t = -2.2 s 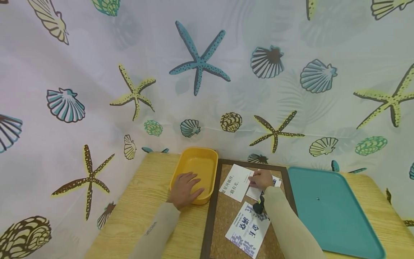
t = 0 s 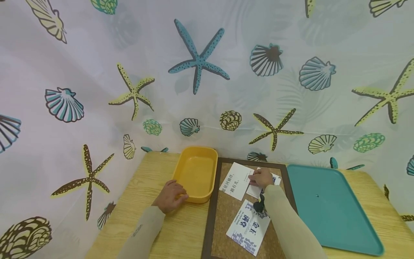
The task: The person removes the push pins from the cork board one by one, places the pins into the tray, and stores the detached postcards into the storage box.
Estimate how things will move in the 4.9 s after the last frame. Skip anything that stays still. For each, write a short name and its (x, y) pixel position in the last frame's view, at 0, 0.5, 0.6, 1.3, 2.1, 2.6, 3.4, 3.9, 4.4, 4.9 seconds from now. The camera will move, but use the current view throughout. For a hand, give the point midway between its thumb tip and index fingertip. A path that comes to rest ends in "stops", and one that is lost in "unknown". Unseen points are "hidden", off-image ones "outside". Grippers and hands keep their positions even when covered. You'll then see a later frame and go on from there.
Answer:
white postcard with black Chinese text: (237, 181) (236, 181) (236, 181) (237, 181) (237, 180) (239, 179) (237, 170) (235, 168) (230, 164) (223, 163)
right hand: (249, 175) (249, 175) (250, 175) (249, 175) (250, 175) (251, 172) (251, 162) (249, 160) (245, 156) (237, 156)

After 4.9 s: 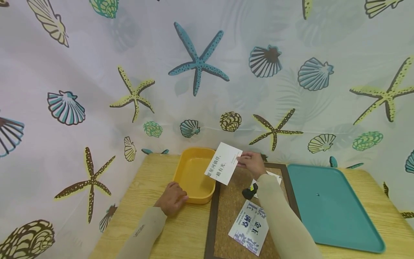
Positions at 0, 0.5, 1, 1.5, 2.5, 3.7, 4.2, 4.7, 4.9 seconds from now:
white postcard with black Chinese text: (223, 163) (217, 166) (211, 170) (206, 170) (202, 174) (198, 177) stops
right hand: (238, 156) (231, 158) (223, 161) (219, 161) (214, 162) (208, 164) stops

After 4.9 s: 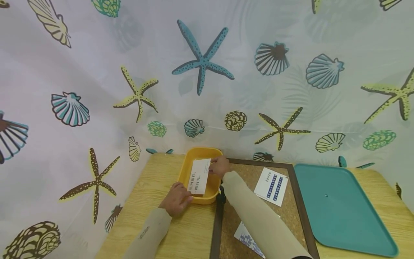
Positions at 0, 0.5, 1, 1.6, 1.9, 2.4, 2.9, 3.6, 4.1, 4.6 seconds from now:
left hand: (195, 195) (194, 195) (194, 195) (194, 195) (194, 195) (195, 195) (197, 192) (206, 185) (219, 183) (226, 184)
right hand: (211, 162) (210, 162) (210, 163) (210, 163) (210, 162) (210, 160) (210, 158) (218, 154) (227, 153) (236, 155)

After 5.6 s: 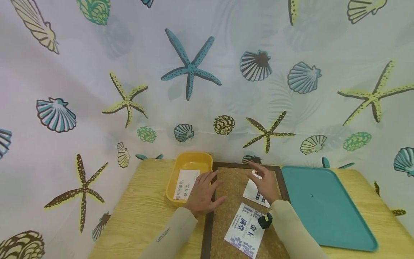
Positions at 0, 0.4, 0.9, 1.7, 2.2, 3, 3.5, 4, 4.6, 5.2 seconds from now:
left hand: (225, 186) (230, 185) (237, 186) (243, 188) (250, 191) (256, 191) (259, 193) stops
right hand: (247, 165) (255, 166) (264, 170) (271, 172) (274, 173) (275, 177) stops

